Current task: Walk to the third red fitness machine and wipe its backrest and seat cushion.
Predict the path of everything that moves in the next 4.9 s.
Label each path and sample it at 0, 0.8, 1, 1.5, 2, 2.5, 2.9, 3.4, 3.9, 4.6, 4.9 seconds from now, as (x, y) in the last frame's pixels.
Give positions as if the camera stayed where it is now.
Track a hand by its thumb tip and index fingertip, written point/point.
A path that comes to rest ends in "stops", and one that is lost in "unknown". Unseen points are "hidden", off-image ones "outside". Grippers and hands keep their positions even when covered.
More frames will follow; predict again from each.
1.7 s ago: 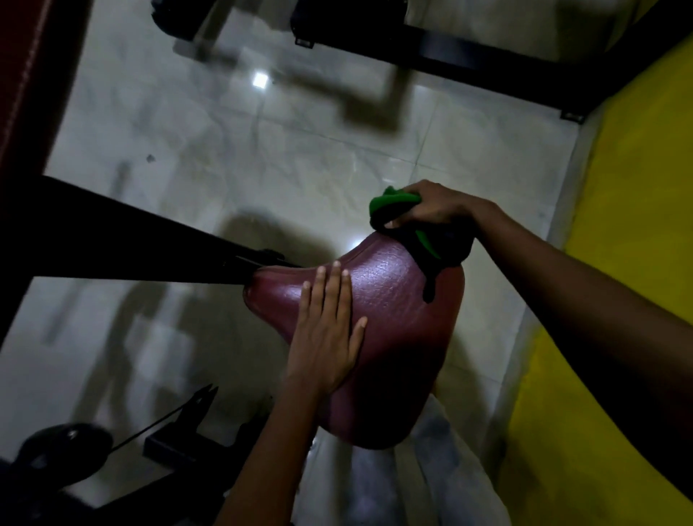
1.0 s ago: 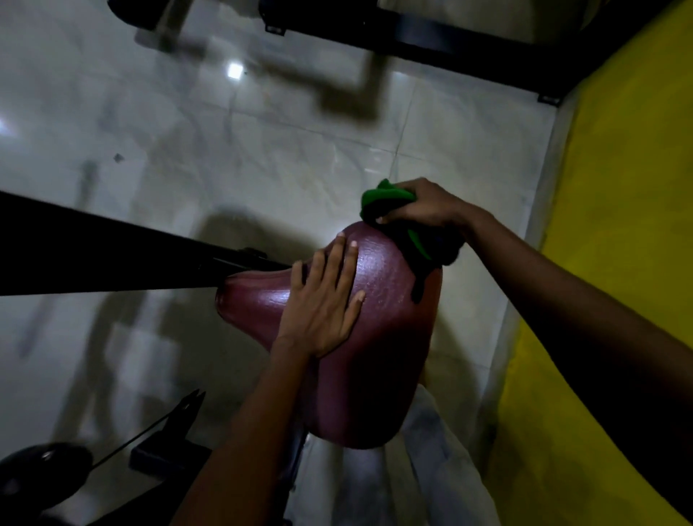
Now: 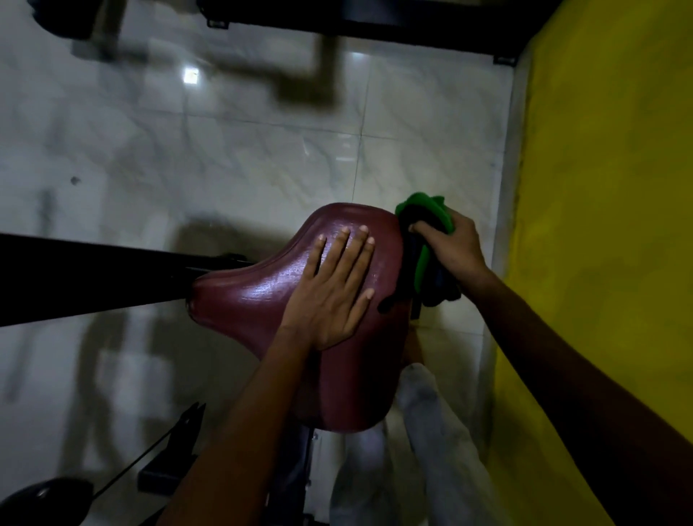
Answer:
green and black cleaning cloth: (424, 247) (425, 291) (426, 352) (422, 326) (423, 305) (421, 364) (388, 437) (427, 429) (382, 449) (242, 270) (177, 356)
left hand: (366, 284)/(360, 238) (370, 287)/(362, 239) (371, 286)/(363, 239) (374, 310)/(366, 262) (373, 311)/(365, 265) (371, 316)/(363, 269) (367, 343)/(360, 295) (316, 393)/(307, 337) outside/(191, 498) outside/(186, 453) outside
right hand: (408, 222)/(414, 208) (417, 284)/(424, 263) (416, 330)/(421, 308) (413, 315)/(424, 290) (414, 301)/(426, 277) (412, 352)/(423, 327) (376, 428)/(404, 398) (412, 421)/(423, 372) (325, 439)/(326, 375) (197, 316)/(161, 269) (147, 417)/(80, 399)

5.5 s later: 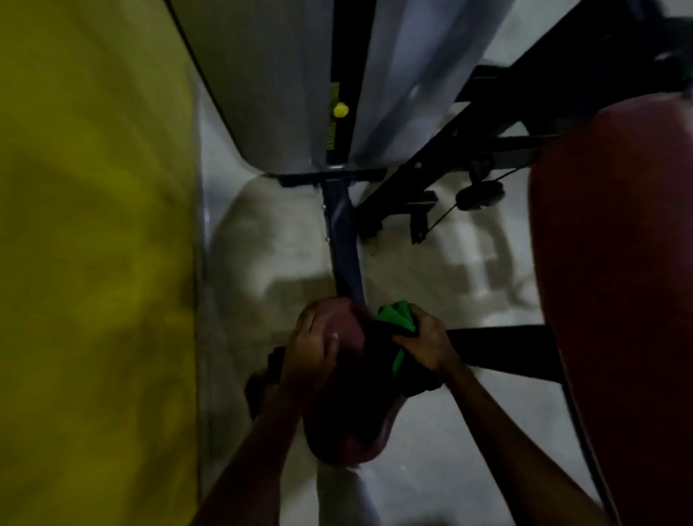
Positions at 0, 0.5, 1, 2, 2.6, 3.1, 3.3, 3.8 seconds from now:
green and black cleaning cloth: (403, 347) (342, 294) (339, 292) (385, 311) (417, 336) (429, 343) (423, 343) (444, 351)
left hand: (339, 327)/(327, 317) (339, 340)/(324, 317) (339, 340)/(322, 315) (341, 340)/(331, 315) (367, 345)/(356, 315) (377, 357)/(382, 333) (376, 360)/(389, 340) (386, 377)/(388, 340)
right hand: (395, 340)/(397, 316) (327, 291)/(326, 282) (323, 294)/(320, 287) (371, 304)/(367, 289) (405, 335)/(397, 325) (416, 341)/(407, 329) (412, 340)/(403, 326) (432, 342)/(427, 329)

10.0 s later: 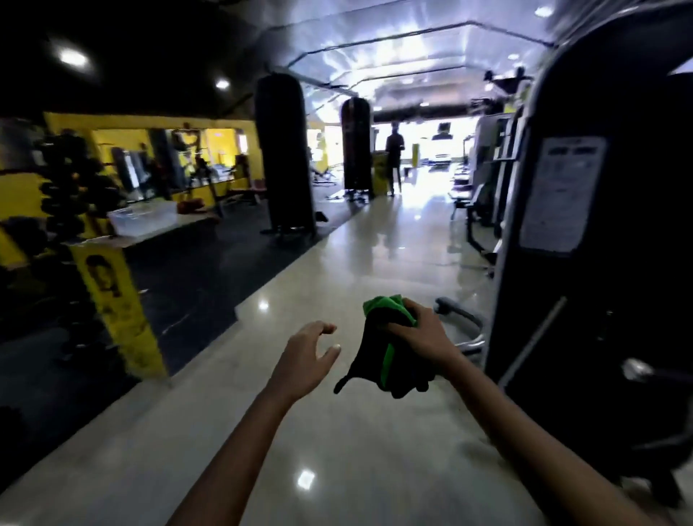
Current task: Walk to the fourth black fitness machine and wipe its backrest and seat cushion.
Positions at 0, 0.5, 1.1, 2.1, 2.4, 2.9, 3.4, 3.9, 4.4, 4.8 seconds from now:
green and black cleaning cloth: (391, 347) (587, 383) outside outside outside outside outside outside outside outside
left hand: (337, 345)/(333, 329) (508, 352)/(515, 337) (634, 348)/(650, 335) outside outside outside outside outside outside outside
right hand: (381, 328)/(384, 312) (575, 356)/(588, 342) outside outside outside outside outside outside outside outside

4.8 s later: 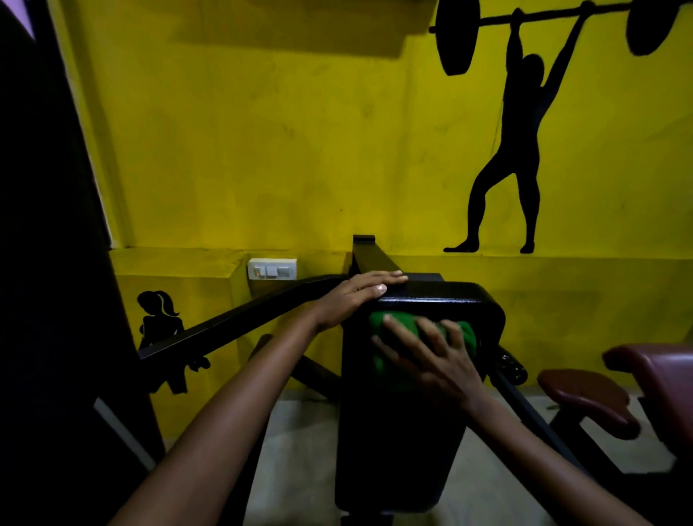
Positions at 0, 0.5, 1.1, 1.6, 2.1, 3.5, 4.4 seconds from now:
green and black cleaning cloth: (417, 343) (396, 369) (415, 365) (447, 387) (484, 363) (398, 426) (398, 423)
left hand: (386, 290)/(405, 281) (374, 292)/(393, 279) (363, 315)/(371, 282) (389, 333)/(398, 291) (398, 328)/(403, 288) (387, 342)/(395, 299) (390, 344)/(395, 305)
right hand: (394, 358)/(380, 328) (376, 387)/(351, 366) (396, 388)/(373, 365) (442, 400)/(410, 396) (473, 373)/(449, 363) (390, 446)/(373, 435) (371, 429)/(354, 418)

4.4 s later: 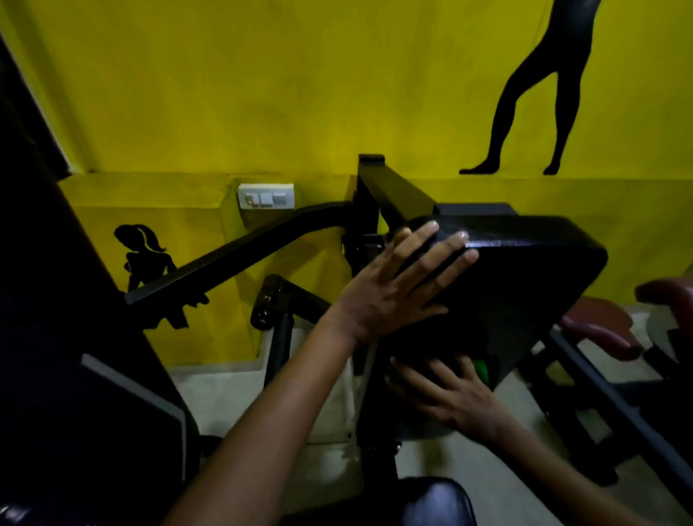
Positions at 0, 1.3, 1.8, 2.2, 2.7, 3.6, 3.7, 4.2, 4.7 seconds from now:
green and black cleaning cloth: (446, 382) (417, 408) (438, 422) (451, 414) (482, 394) (461, 428) (458, 433) (447, 436) (436, 438)
left hand: (450, 298)/(463, 248) (382, 367)/(399, 343) (380, 367)/(397, 345) (386, 366)/(398, 343) (395, 388)/(411, 364) (372, 402)/(400, 391) (371, 405)/(399, 394) (387, 431)/(395, 403) outside/(392, 491)
right hand: (414, 389)/(391, 375) (403, 414)/(389, 398) (436, 412)/(412, 408) (460, 401)/(432, 400) (474, 394)/(454, 388) (455, 426)/(436, 422) (455, 435)/(433, 431) (444, 436)/(418, 436) (420, 445)/(407, 434)

